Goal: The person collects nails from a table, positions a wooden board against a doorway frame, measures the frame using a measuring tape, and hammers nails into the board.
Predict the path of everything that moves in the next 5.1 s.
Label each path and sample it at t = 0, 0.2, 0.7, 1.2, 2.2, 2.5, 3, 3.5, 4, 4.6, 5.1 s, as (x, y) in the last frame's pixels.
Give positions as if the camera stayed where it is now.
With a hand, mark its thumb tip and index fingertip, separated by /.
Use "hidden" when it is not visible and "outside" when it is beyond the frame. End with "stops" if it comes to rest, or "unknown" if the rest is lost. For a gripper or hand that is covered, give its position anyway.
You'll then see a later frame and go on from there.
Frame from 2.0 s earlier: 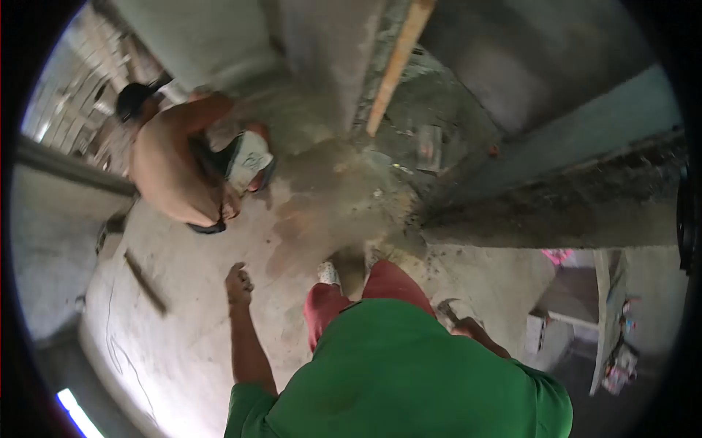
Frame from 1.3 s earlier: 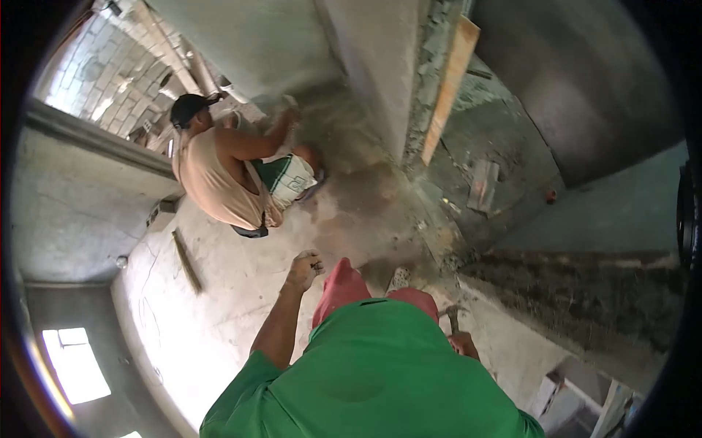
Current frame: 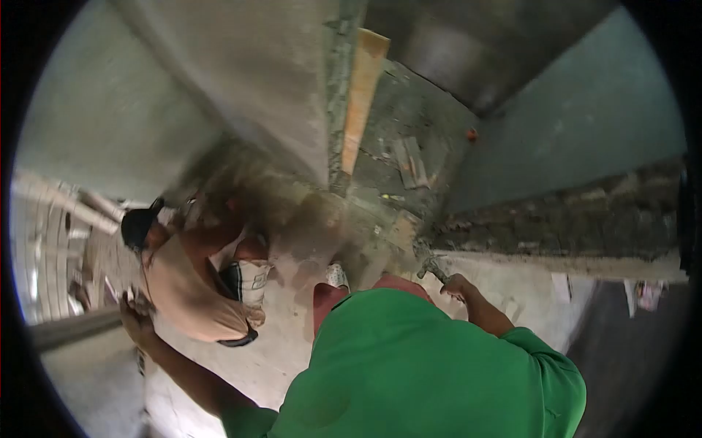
claw hammer: (435, 270) (446, 291) (453, 278) (458, 266) (440, 251) (446, 217) (452, 166) (442, 127) (430, 90) (478, 122) (409, 57)
left hand: (125, 295)/(129, 292) (168, 256)/(172, 254) (204, 181)/(202, 176) (181, 197)/(180, 198) (257, 81)/(261, 76) (258, 112)/(261, 110) (273, 109)/(274, 109) (201, 141)/(196, 141) (244, 119)/(238, 118) (283, 109)/(277, 109) (312, 151)/(305, 153)
right hand: (441, 293)/(449, 294) (446, 313)/(452, 315) (447, 310)/(450, 313) (455, 284)/(457, 286) (437, 257)/(441, 261) (446, 224)/(450, 228) (450, 172)/(454, 175) (430, 116)/(433, 117) (444, 101)/(449, 102) (487, 129)/(492, 131) (417, 64)/(424, 68)

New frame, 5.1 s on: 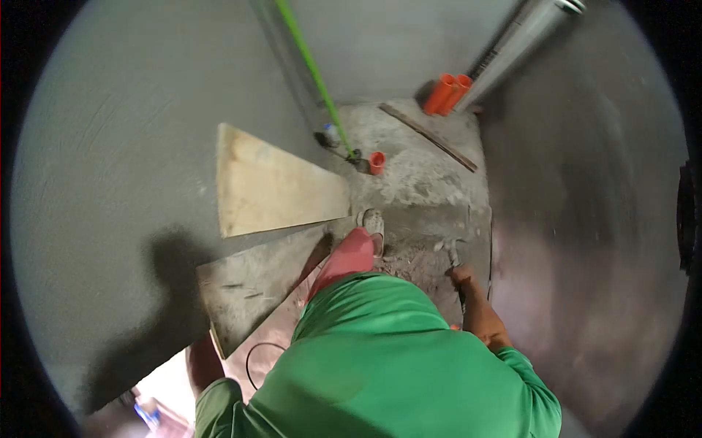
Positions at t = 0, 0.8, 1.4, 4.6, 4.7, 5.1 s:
claw hammer: (453, 254) (460, 139) (415, 89) hidden hidden hidden
pale plywood board: (274, 184) (267, 188) (298, 50) hidden hidden (88, 328)
left hand: (201, 287)/(200, 280) (302, 219)/(292, 225) (305, 109)/(285, 127) unknown
right hand: (446, 271)/(448, 279) (474, 154)/(477, 154) (435, 112)/(428, 107) unknown

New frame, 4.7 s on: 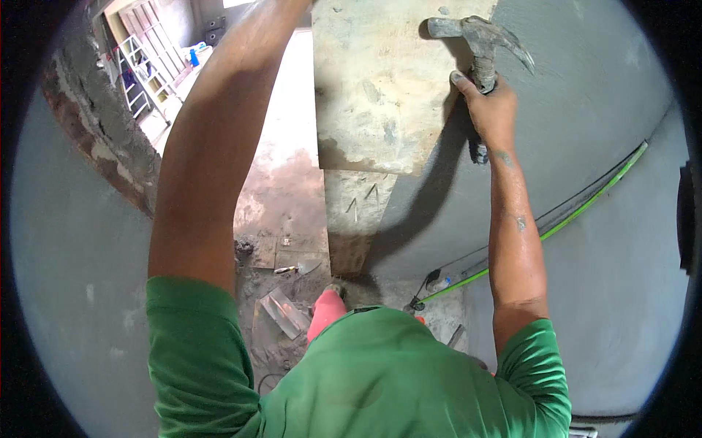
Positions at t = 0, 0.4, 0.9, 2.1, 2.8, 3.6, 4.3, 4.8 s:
pale plywood board: hidden (388, 69) (380, 95) (385, 106) (383, 75) (381, 93) outside outside

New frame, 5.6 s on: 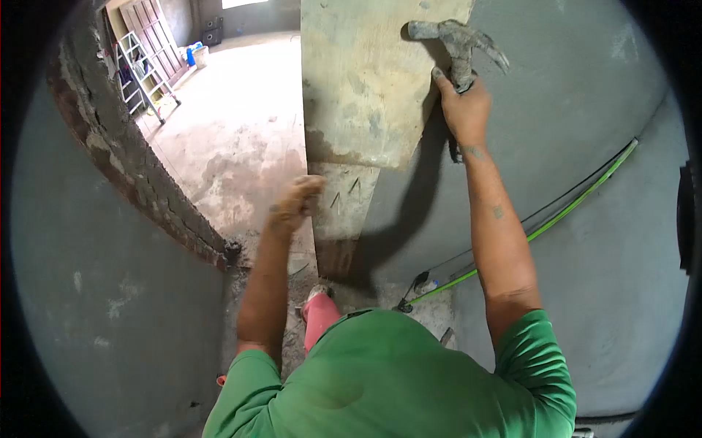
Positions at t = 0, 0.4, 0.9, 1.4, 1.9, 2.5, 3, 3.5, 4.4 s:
claw hammer: (461, 60) (461, 58) (460, 60) (461, 61) (478, 131) (377, 223) (381, 212) (399, 169) (408, 185)
pale plywood board: (371, 71) (366, 87) (366, 86) (371, 89) (374, 98) (373, 103) (372, 105) (368, 100) (364, 93)
left hand: (319, 181)/(322, 181) (333, 162)/(337, 165) (352, 154)/(357, 155) (357, 151)/(362, 153) (356, 146)/(360, 149) (359, 147)/(362, 149) (358, 144)/(359, 146) (357, 142)/(356, 145) (334, 122)/(323, 102)
right hand: (438, 75)/(457, 79) (437, 75)/(454, 80) (436, 74)/(456, 78) (436, 74)/(457, 79) (442, 141)/(456, 140) (395, 236)/(401, 224) (395, 214)/(405, 202) (412, 189)/(422, 181) (417, 200)/(423, 191)

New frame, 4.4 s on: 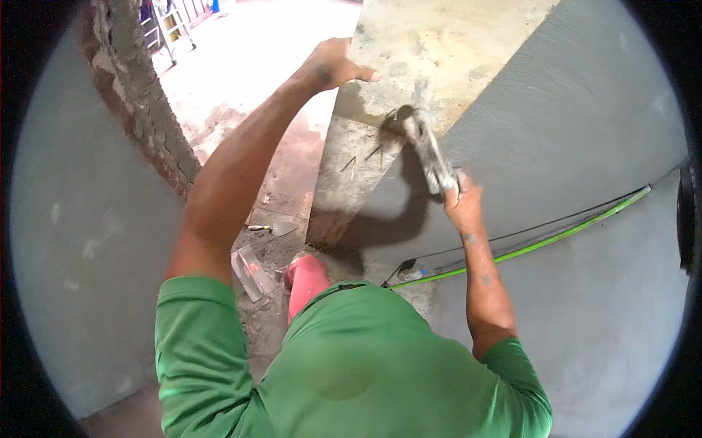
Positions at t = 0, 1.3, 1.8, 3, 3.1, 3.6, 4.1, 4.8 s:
claw hammer: (435, 164) (413, 179) (394, 201) (430, 181) (450, 177) (499, 179) hidden hidden
pale plywood board: (439, 49) (443, 76) (444, 72) hidden hidden hidden hidden outside
left hand: (378, 77)/(368, 55) (377, 77)/(368, 62) (375, 76)/(372, 62) (371, 29)/(354, 23) outside outside unknown
right hand: (442, 181)/(449, 174) (425, 191)/(434, 182) (416, 198)/(429, 182) (439, 200)/(441, 196) (452, 201)/(451, 198) (489, 200)/(482, 207) unknown

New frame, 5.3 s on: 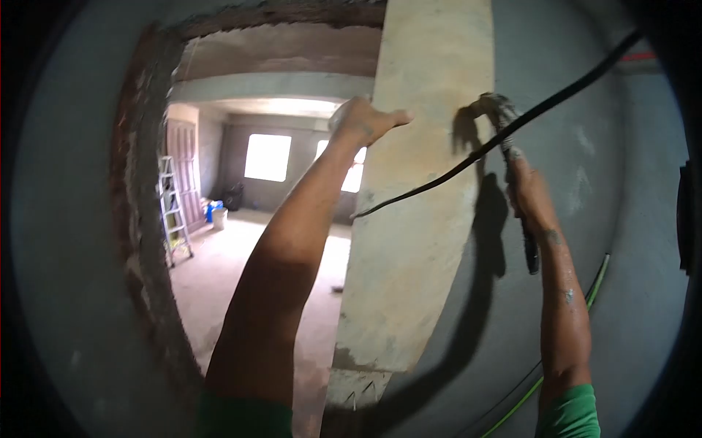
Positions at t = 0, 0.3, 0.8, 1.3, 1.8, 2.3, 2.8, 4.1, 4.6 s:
claw hammer: (503, 129) (547, 157) (566, 370) outside outside outside hidden hidden hidden
pale plywood board: (417, 197) (429, 331) stops
green measuring tape: (596, 290) (596, 290) (596, 290) (596, 290) (596, 290) (596, 290) (578, 352) (496, 303) (558, 260)
left hand: (412, 118)/(378, 107) (315, 142)/(300, 147) outside outside outside outside outside (570, 239)/(563, 245) (535, 238)/(507, 246)
right hand: (517, 154)/(513, 183) (549, 186)/(533, 207) (553, 386)/(545, 391) outside outside outside (541, 386)/(539, 384) (489, 428)/(483, 433) (528, 369)/(530, 366)

